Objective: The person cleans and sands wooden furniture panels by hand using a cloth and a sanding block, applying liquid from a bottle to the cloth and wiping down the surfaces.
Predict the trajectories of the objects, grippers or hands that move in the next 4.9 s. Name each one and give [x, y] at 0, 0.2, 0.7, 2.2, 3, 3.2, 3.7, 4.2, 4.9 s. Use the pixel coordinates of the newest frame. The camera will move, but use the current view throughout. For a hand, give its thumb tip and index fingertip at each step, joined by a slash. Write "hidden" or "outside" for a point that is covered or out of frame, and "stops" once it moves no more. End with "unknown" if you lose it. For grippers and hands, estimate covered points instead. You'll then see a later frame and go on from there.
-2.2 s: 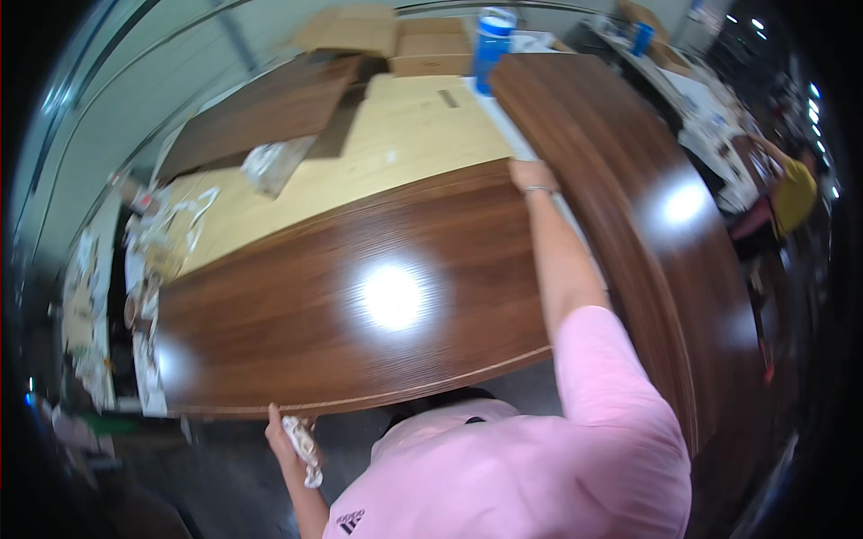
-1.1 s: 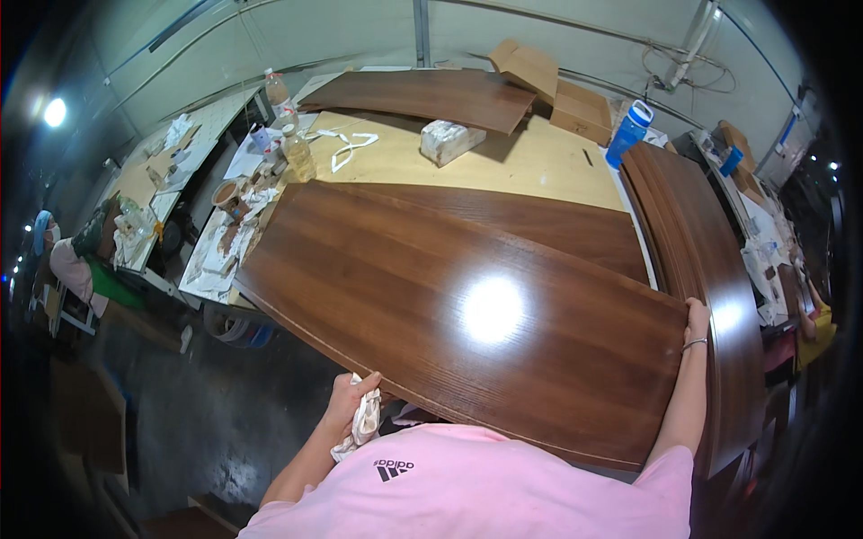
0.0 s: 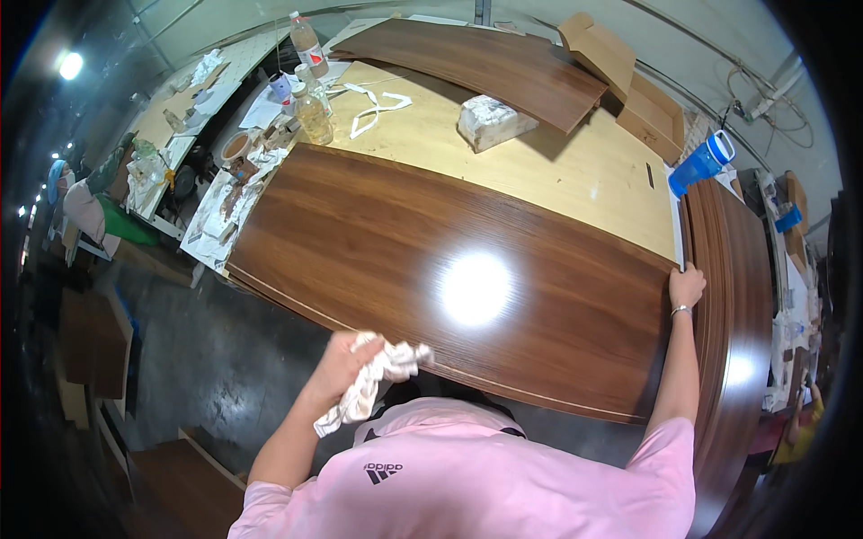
dark brown wooden panel: [458, 283] [469, 301] stops
stained white cloth: [371, 379] [408, 283] [488, 290] [511, 308] [505, 304] [503, 301] [542, 337] [559, 346] [550, 350]
small thin sanding piece: hidden [225, 228] [225, 228] [376, 150] [384, 156] [398, 159] hidden hidden [486, 185]
left hand: [385, 343]/[394, 347] [416, 276]/[417, 257] [318, 239]/[322, 231] [373, 159]/[376, 150] [381, 162]/[380, 160] [396, 166]/[395, 164] [615, 245]/[615, 240] [658, 269]/[657, 267] [474, 190]/[476, 185]
right hand: [678, 270]/[688, 267] [587, 257]/[595, 242] [506, 300]/[504, 276] [525, 329]/[530, 297] [519, 326]/[524, 297] [514, 323]/[520, 295] [547, 364]/[553, 340] [555, 370]/[564, 349] [557, 371]/[562, 348]

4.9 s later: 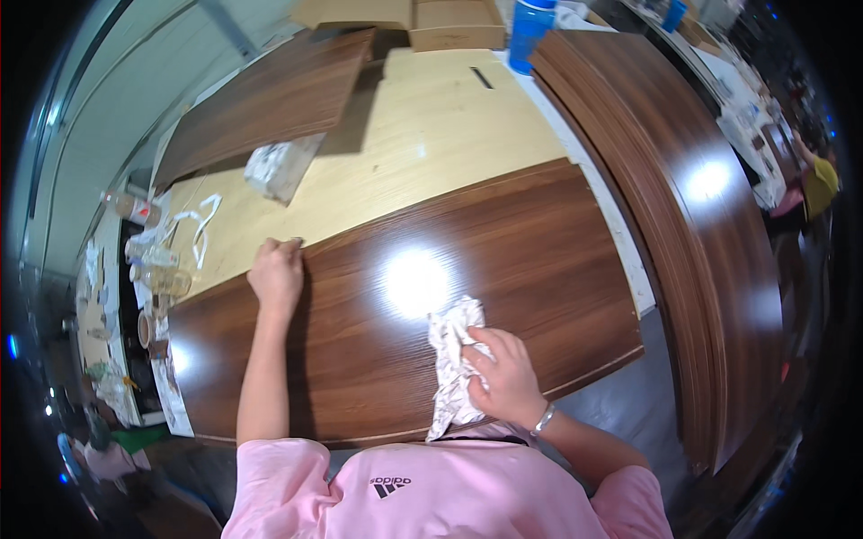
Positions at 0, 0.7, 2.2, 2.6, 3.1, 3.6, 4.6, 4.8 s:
stained white cloth: [454, 361] [518, 330] [491, 346] [494, 347] [487, 343] [493, 342] [456, 320] [332, 278]
left hand: [297, 251]/[297, 244] [176, 376]/[174, 370] outside outside outside outside [254, 350]/[254, 319] [264, 306]/[254, 284]
right hand: [477, 375]/[466, 353] [540, 343]/[529, 311] [514, 351]/[506, 325] [514, 351]/[505, 326] [512, 350]/[503, 323] [513, 351]/[505, 325] [491, 327]/[483, 302] [351, 280]/[337, 265]

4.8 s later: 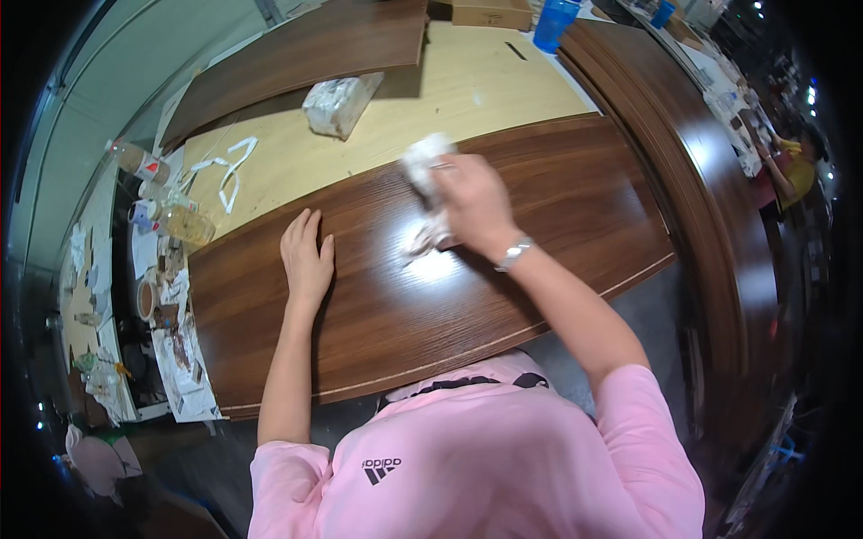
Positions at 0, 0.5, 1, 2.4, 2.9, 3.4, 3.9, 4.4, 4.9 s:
dark brown wooden panel: [425, 263] [425, 263] [425, 263] [446, 253] [510, 244] [659, 206] [694, 197] [690, 189] [698, 165]
stained white cloth: [429, 189] [500, 154] [532, 154] [451, 384] [460, 389] [631, 269] [664, 196] [663, 198] [606, 177]
left hand: [324, 237]/[315, 213] [325, 247]/[317, 222] [344, 235]/[322, 205] [415, 381]/[421, 379] [423, 384]/[422, 370] [627, 231]/[623, 234] [666, 165]/[660, 173] [662, 166]/[657, 171] [608, 224]/[614, 192]
right hand: [447, 191]/[438, 174] [502, 145]/[503, 128] [544, 130]/[540, 123] [631, 117]/[635, 127] [746, 215]/[744, 226] [770, 344]/[767, 347] [767, 332]/[763, 339] [771, 313]/[769, 326] [745, 153]/[746, 149]

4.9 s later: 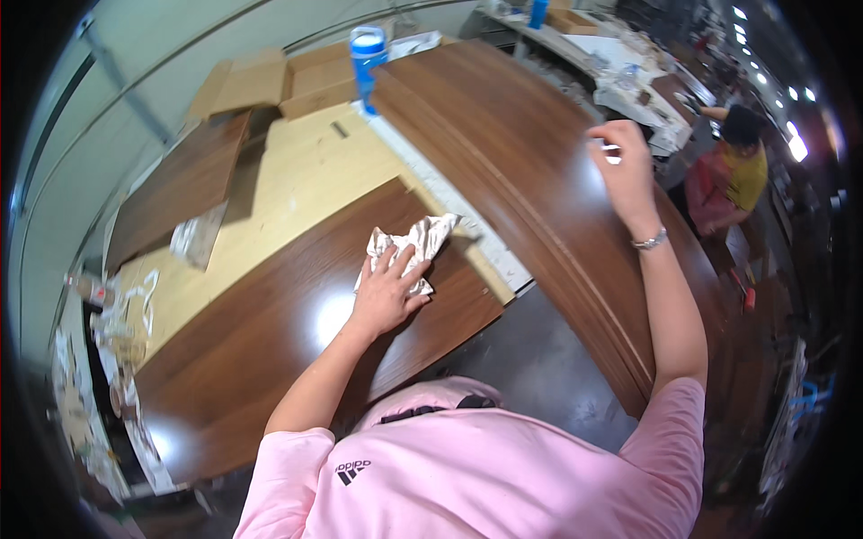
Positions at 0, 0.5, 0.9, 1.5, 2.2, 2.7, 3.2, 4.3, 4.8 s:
stained white cloth: [411, 249] [186, 390] [258, 348] [396, 211] [317, 243] [236, 310] [206, 304] stops
gray-brown sanding block: hidden hidden hidden hidden [143, 404] [143, 404] [149, 393] [134, 378] [135, 377]
left hand: [426, 299]/[426, 263] [205, 410]/[193, 401] [227, 398]/[217, 384] [238, 412]/[223, 398] [242, 407]/[228, 396] [224, 415]/[216, 403] [161, 404]/[154, 399] [147, 392]/[132, 370] [147, 391]/[132, 367]
right hand: [591, 145]/[592, 137] [370, 341]/[360, 316] [281, 413]/[258, 379] [388, 242]/[387, 217] [320, 281]/[309, 252] [255, 347]/[235, 321] [204, 319]/[208, 300] stops

